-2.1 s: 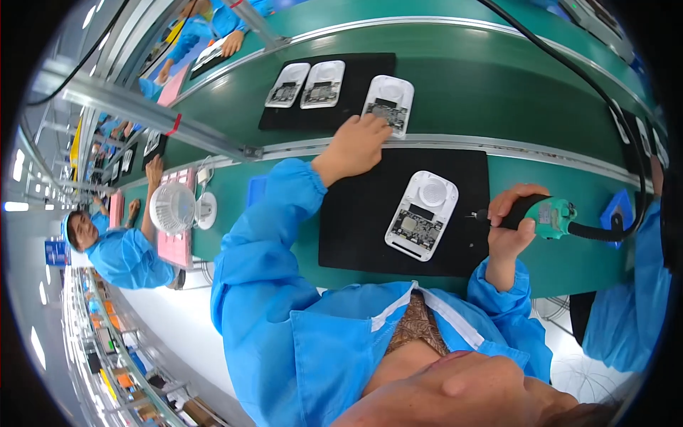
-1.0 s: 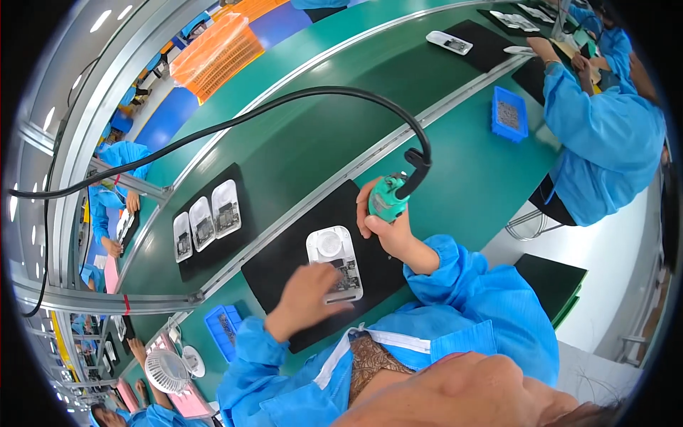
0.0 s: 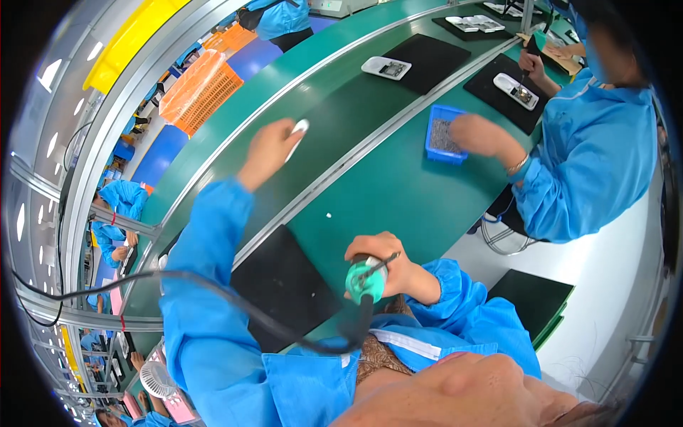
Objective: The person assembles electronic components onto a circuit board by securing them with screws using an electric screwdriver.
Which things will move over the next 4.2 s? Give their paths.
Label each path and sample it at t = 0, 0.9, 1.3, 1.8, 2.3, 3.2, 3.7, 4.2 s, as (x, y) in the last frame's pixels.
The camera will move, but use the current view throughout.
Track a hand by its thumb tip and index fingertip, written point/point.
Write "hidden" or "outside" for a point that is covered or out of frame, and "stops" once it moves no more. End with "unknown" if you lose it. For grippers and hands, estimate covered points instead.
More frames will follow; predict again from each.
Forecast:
green electric screwdriver: (365, 280) (412, 229) (395, 243) (401, 255) (399, 252) (333, 315) (279, 326) (301, 225)
white housing with circuit board: (296, 138) (422, 60) (414, 61) (394, 72) stops
white housing with circuit board: (386, 68) (386, 68) (386, 68) (371, 73) (373, 80) (354, 95) stops
left hand: (303, 133)/(293, 137) (428, 74)/(428, 72) (426, 79)/(422, 64) (381, 87)/(381, 80) (414, 82)/(408, 79) (281, 220)/(278, 208) (251, 278)/(247, 269) (309, 274)/(300, 252)
right hand: (348, 293)/(347, 261) (398, 233)/(397, 197) (385, 242)/(384, 208) (391, 254)/(394, 218) (388, 250)/(392, 220) (325, 324)/(326, 295) (277, 339)/(269, 314) (280, 247)/(289, 216)

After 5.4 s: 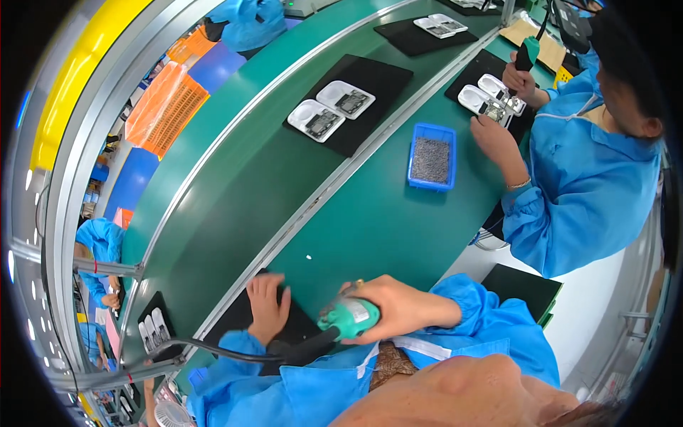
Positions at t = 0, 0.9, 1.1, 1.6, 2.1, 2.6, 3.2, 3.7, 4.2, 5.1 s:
green electric screwdriver: (349, 317) (492, 209) (486, 201) (441, 211) (346, 311) (275, 305) (265, 304) (249, 348) (246, 368) (248, 326)
white housing with circuit board: (432, 27) (428, 30) (435, 37) (366, 83) (265, 322) (271, 327) stops
left hand: (287, 288)/(282, 273) (441, 50)/(437, 39) (437, 50)/(436, 51) (367, 112)/(369, 108) (282, 342)/(282, 335) (272, 359)/(261, 355) (223, 365)/(220, 362) (232, 363)/(230, 358) (286, 340)/(280, 338) (218, 362)/(215, 360)
right hand: (349, 336)/(338, 306) (483, 211)/(475, 199) (479, 208)/(470, 194) (427, 241)/(420, 223) (335, 320)/(325, 289) (261, 310)/(261, 301) (256, 311)/(252, 297) (247, 363)/(238, 326) (255, 389)/(233, 343) (243, 340)/(236, 311)

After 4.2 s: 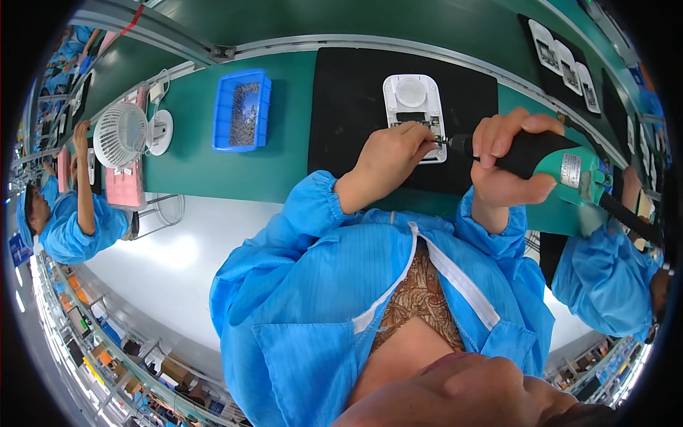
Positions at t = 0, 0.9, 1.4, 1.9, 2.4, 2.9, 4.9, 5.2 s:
green electric screwdriver: (546, 162) (515, 114) (514, 113) (500, 106) (544, 148) (543, 171) (533, 146) (512, 138)
left hand: (430, 148)/(426, 140) (260, 96)/(258, 91) (259, 97)/(257, 96) (252, 93)/(252, 90) (407, 140)/(410, 133) (438, 164)/(435, 155) (266, 97)/(263, 86) (267, 98)/(265, 96)
right hand: (558, 200)/(526, 115) (491, 115)/(488, 81) (488, 116)/(484, 82) (472, 112)/(461, 82) (552, 196)/(518, 106) (545, 226)/(522, 136) (538, 183)/(506, 108) (511, 173)/(480, 102)

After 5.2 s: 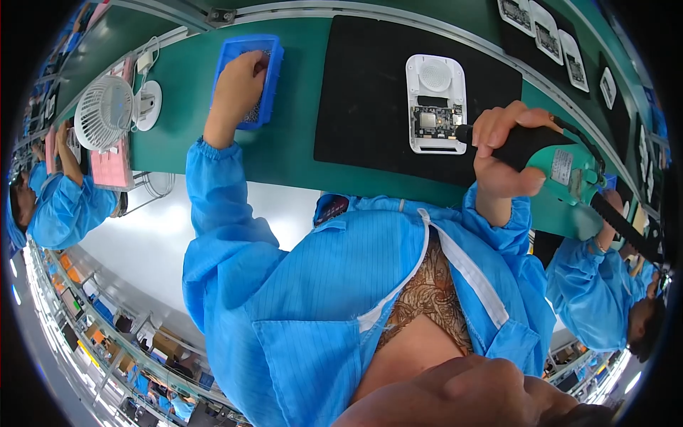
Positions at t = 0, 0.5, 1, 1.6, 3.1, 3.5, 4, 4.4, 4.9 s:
green electric screwdriver: (547, 159) (537, 151) (538, 150) (557, 171) (514, 124) (509, 119) (489, 125) (539, 180) (539, 188)
left hand: (268, 67)/(266, 63) (263, 70)/(263, 65) (248, 66)/(248, 63) (422, 128)/(421, 120) (267, 62)/(264, 53) (272, 68)/(271, 63) (325, 69)/(315, 69) (416, 133)/(414, 124) (422, 139)/(421, 129)
right hand: (541, 198)/(518, 110) (528, 185)/(507, 103) (530, 181)/(506, 99) (561, 238)/(541, 120) (506, 150)/(477, 75) (497, 145)/(469, 72) (459, 149)/(447, 94) (521, 247)/(515, 119) (522, 250)/(514, 132)

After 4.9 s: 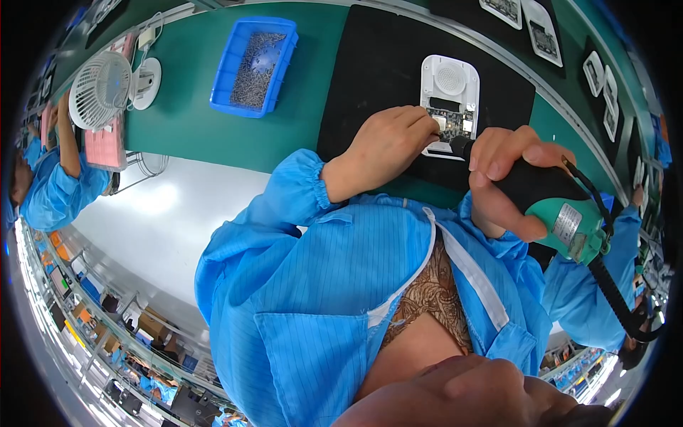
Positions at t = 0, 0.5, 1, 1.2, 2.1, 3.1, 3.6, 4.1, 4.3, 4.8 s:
green electric screwdriver: (550, 208) (549, 206) (526, 188) (519, 184) (563, 221) (612, 237) (609, 222) (603, 212) stops
white housing with circuit board: (449, 108) (449, 108) (449, 108) (449, 108) (449, 106) (546, 127) (537, 149) stops
white housing with circuit board: hidden hidden hidden hidden (603, 73) (603, 73) (603, 73) (603, 73) (603, 73) (606, 90)
white housing with circuit board: hidden hidden hidden hidden (606, 104) (606, 104) (606, 104) (610, 107) (613, 111) (624, 129)
left hand: (430, 140)/(431, 130) (430, 145)/(432, 132) (425, 160)/(441, 119) (425, 159)/(442, 119) (421, 155)/(442, 122) (510, 151)/(516, 148) (576, 109)/(584, 104) (586, 112)/(589, 110) (588, 112)/(592, 112) (574, 83)/(576, 80)
right hand: (526, 266)/(532, 150) (531, 268)/(537, 151) (498, 234)/(498, 135) (491, 224)/(490, 129) (531, 238)/(541, 163) (609, 245)/(611, 210) (608, 229)/(606, 194) (601, 213)/(599, 187) (602, 211)/(598, 184) (599, 207)/(595, 182)

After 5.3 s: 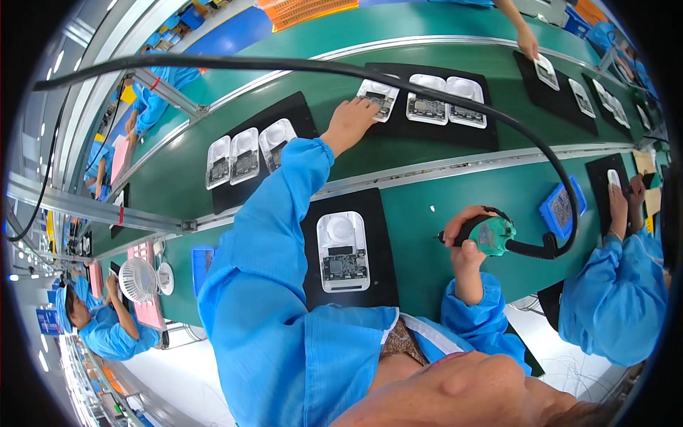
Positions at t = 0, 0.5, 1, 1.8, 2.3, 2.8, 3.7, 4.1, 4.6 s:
green electric screwdriver: (486, 234) (485, 239) (478, 228) (515, 240) (529, 242) (533, 245) (427, 253) (421, 246) (432, 242)
white housing with circuit board: (343, 252) (343, 252) (348, 253) (531, 103) (516, 96) stops
white housing with circuit board: (377, 97) (359, 103) stops
white housing with circuit board: (582, 97) (582, 97) (582, 97) (582, 97) (556, 101) (538, 121) (366, 271) stops
left hand: (373, 121)/(377, 110) (372, 194)/(377, 174) (336, 296)/(344, 287) (524, 119)/(523, 114) (551, 124)/(551, 116) (512, 144)/(513, 139) (243, 259)/(238, 253) (235, 241)/(230, 237) (214, 188)/(214, 189)
right hand: (465, 243)/(465, 214) (457, 250)/(465, 216) (448, 233)/(461, 213) (486, 244)/(502, 216) (502, 241)/(515, 218) (505, 249)/(520, 222) (393, 256)/(402, 231) (391, 252)/(396, 230) (407, 253)/(415, 218)

